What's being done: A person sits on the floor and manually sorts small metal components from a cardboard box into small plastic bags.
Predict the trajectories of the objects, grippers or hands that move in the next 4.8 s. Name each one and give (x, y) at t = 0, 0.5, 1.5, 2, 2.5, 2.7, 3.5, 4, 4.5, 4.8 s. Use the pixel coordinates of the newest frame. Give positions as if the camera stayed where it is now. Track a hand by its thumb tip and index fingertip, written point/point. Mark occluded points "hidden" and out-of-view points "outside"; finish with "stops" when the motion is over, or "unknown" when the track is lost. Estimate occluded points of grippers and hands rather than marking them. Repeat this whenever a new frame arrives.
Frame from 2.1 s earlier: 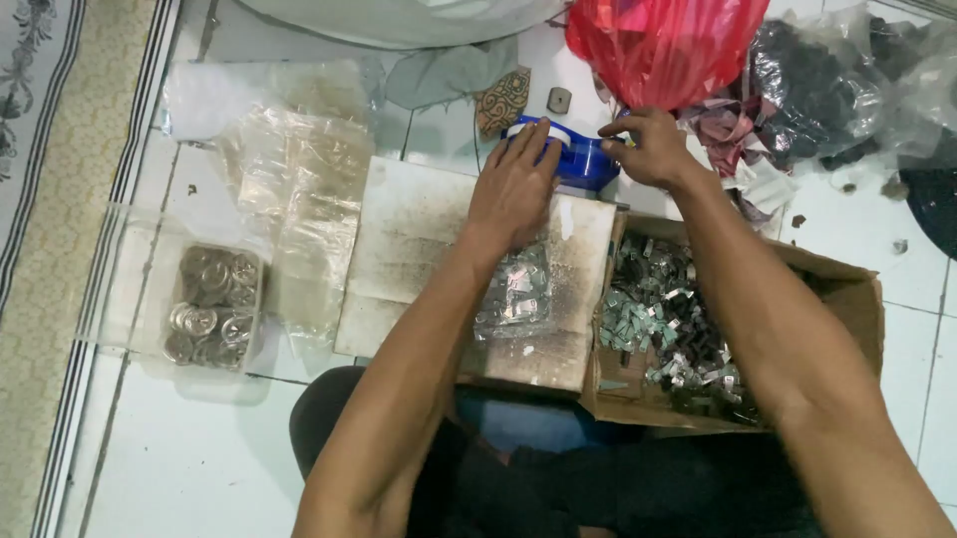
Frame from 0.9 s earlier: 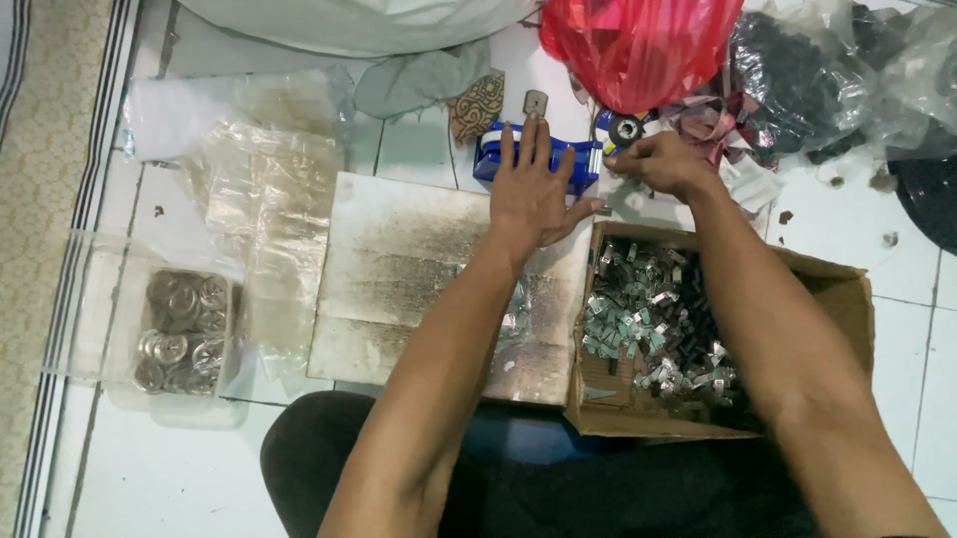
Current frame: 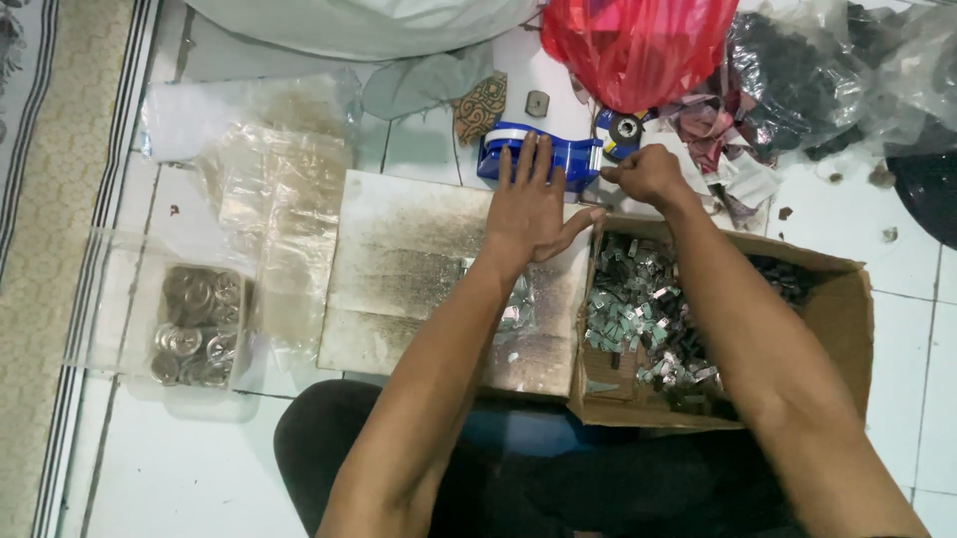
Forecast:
small clear bag of metal parts: (508, 302) (508, 302) (508, 302) (508, 302) (508, 302) (494, 287) (503, 315) (503, 311) stops
strip of clear tape: (600, 170) (588, 183) (517, 208) (511, 218) (541, 204) hidden hidden hidden hidden hidden
left hand: (602, 210)/(559, 168) (581, 209)/(549, 156) (517, 209)/(518, 201) (504, 212)/(505, 213) (465, 201)/(426, 159) (480, 247)/(466, 215) (489, 316)/(497, 313) (488, 305)/(483, 282) (492, 311)/(484, 298) (493, 305)/(484, 293)
right hand: (610, 176)/(618, 179) (604, 194)/(598, 166) (531, 247)/(517, 188) (552, 252)/(527, 210) (556, 194)/(559, 192) (520, 238)/(530, 210) (538, 311)/(552, 313) (531, 288)/(556, 260) (539, 302)/(563, 263) (534, 314)/(554, 277)

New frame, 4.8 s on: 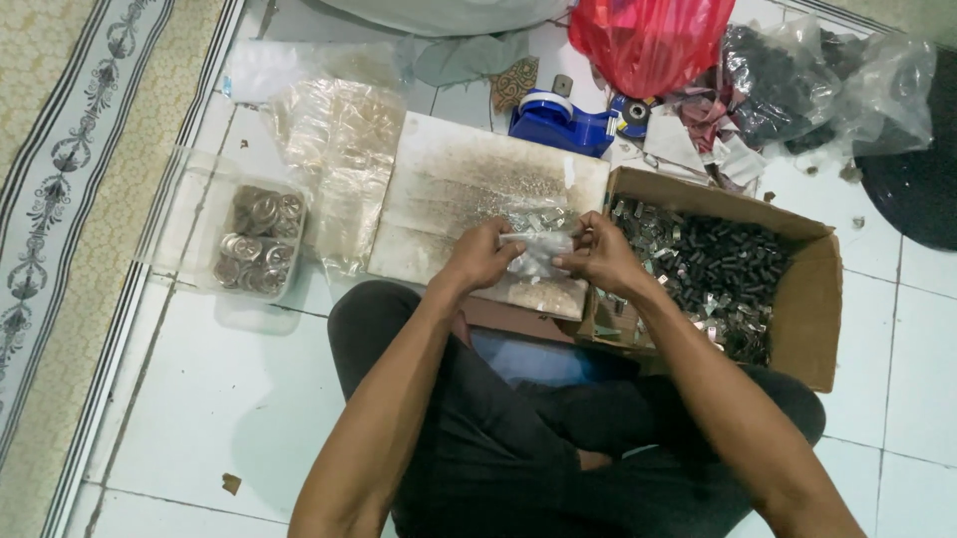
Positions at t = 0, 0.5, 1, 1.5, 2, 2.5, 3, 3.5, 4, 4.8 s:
strip of clear tape: hidden hidden hidden hidden hidden hidden hidden hidden (571, 224) (538, 243)
left hand: (521, 248)/(512, 241) (523, 245)/(510, 242) (520, 243)/(508, 245) (526, 249)/(506, 233) (518, 247)/(496, 225) (517, 240)/(505, 244) (521, 244)/(513, 251) stops
right hand: (555, 261)/(573, 231) (560, 249)/(583, 228) (561, 244)/(587, 227) (561, 243)/(585, 226) (561, 246)/(586, 225) (564, 238)/(592, 224) (559, 242)/(585, 223) (562, 250)/(587, 231) (575, 231)/(582, 225) (547, 258)/(559, 248)

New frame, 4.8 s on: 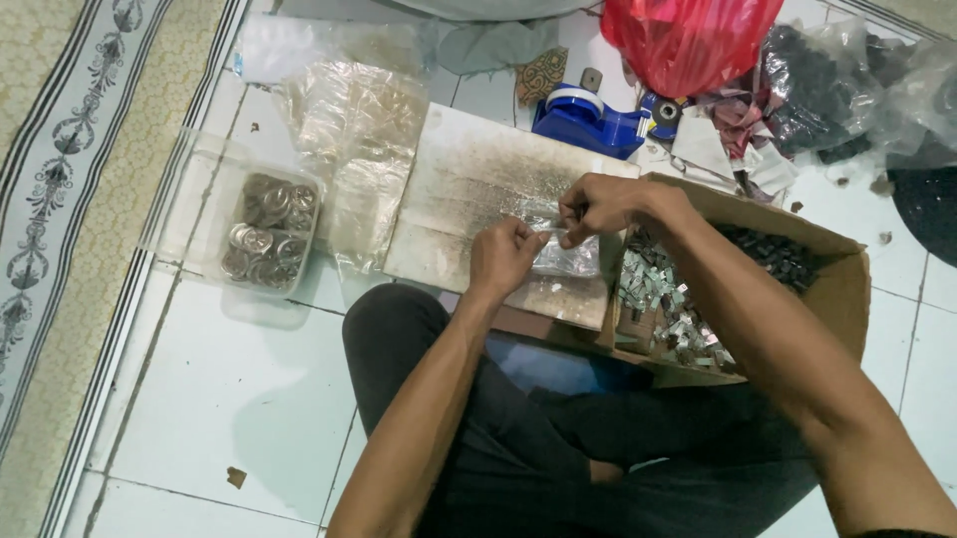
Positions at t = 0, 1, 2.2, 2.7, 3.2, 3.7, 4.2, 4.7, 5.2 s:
small clear bag of metal parts: (562, 248) (563, 249) (564, 248) (567, 247) (564, 243) (573, 222) (569, 232) (558, 220) (538, 211)
left hand: (540, 238)/(530, 242) (558, 256)/(530, 243) (563, 255)/(530, 245) (564, 253)/(531, 243) (543, 236)/(531, 178) (542, 225)/(553, 208) (542, 233)/(542, 211) (552, 246)/(534, 179) (544, 204)/(522, 191)
right hand: (567, 246)/(579, 237) (564, 225)/(567, 219) (558, 222)/(566, 219) (573, 218)/(577, 214) (569, 239)/(570, 203) (572, 243)/(579, 216) (585, 241)/(580, 221) (560, 242)/(571, 221) (557, 218)/(560, 196)

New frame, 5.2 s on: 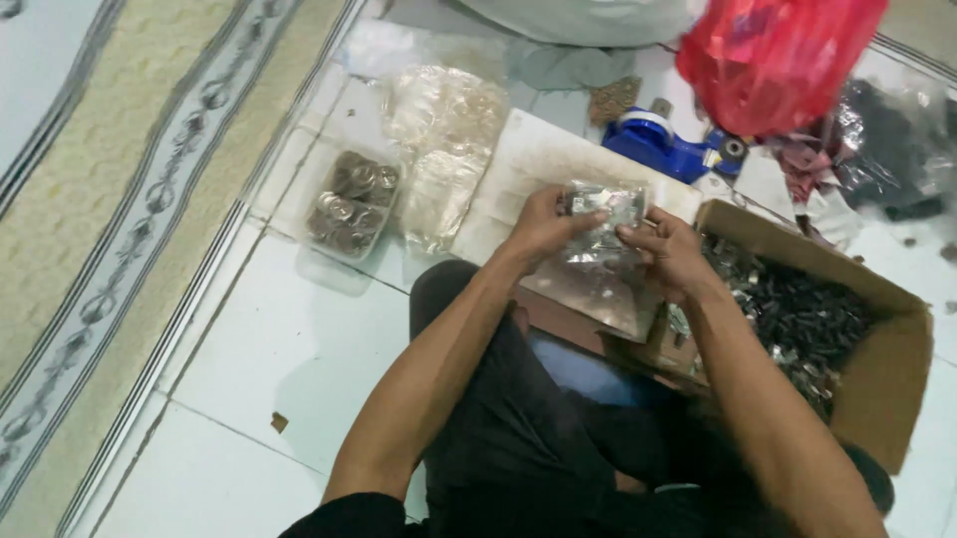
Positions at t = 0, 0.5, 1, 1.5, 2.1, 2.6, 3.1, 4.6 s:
small clear bag of metal parts: (606, 218) (473, 193) (373, 192) (357, 182) (354, 182) (361, 179) (366, 186) (366, 186)
left hand: (609, 218)/(587, 205) (454, 200)/(441, 200) (362, 207)/(349, 210) (365, 198)/(346, 198) (360, 197)/(344, 196) (357, 201)/(328, 194) (506, 167)/(491, 144) (699, 260)/(693, 275)
right hand: (618, 233)/(624, 214) (483, 190)/(481, 167) (382, 185)/(391, 163) (369, 192)/(351, 168) (380, 205)/(358, 170) (390, 209)/(381, 168) (528, 243)/(540, 205) (695, 275)/(711, 257)

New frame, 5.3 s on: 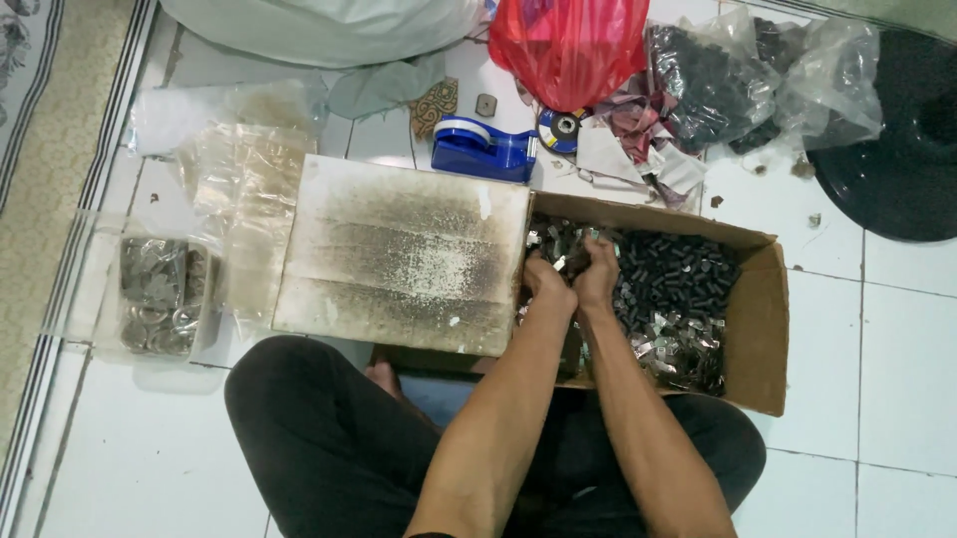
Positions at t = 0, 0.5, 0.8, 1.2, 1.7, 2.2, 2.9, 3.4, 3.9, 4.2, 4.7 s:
handful of small metal clips: (568, 260) (577, 252) (569, 252) (573, 255) (584, 249) (446, 242) (419, 245) (435, 256) stops
left hand: (532, 238)/(540, 251) (534, 234)/(555, 234) (533, 229)/(547, 232) (529, 237)/(551, 225) (539, 217)/(562, 223) (418, 209)/(437, 201) (437, 243)/(410, 205) (583, 270)/(580, 251) (548, 251)/(561, 266) (541, 246)/(558, 252) (543, 257)/(564, 267)
right hand: (592, 235)/(589, 236) (620, 236)/(606, 231) (598, 241)/(602, 228) (618, 248)/(604, 239) (633, 229)/(615, 221) (465, 215)/(461, 212) (418, 247)/(414, 230) (587, 255)/(599, 239) (567, 254)/(582, 238) (581, 252)/(588, 245) (596, 241)/(596, 247)

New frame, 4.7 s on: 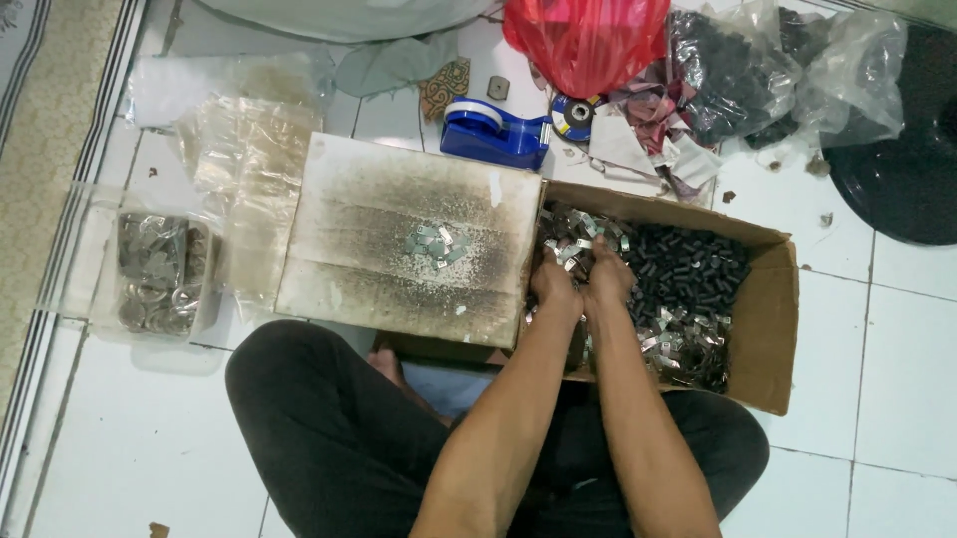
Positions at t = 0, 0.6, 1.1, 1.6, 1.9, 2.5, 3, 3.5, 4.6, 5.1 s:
handful of small metal clips: (574, 256) (579, 261) (599, 248) (495, 234) (432, 245) (411, 255) (424, 240) (428, 250) stops
left hand: (544, 247)/(565, 258) (544, 247)/(554, 251) (564, 219)/(581, 232) (454, 218)/(472, 224) (390, 213)/(430, 209) (355, 220)/(385, 192) (394, 225)/(391, 193) (566, 265)/(564, 247) (548, 242)/(563, 248) (550, 250)/(568, 247)
right hand: (598, 233)/(598, 240) (610, 245)/(609, 247) (650, 249)/(632, 245) (548, 219)/(529, 213) (473, 234)/(475, 206) (406, 267)/(419, 218) (440, 232)/(459, 196) (573, 233)/(587, 223) (585, 237)/(582, 238) (600, 233)/(594, 235)

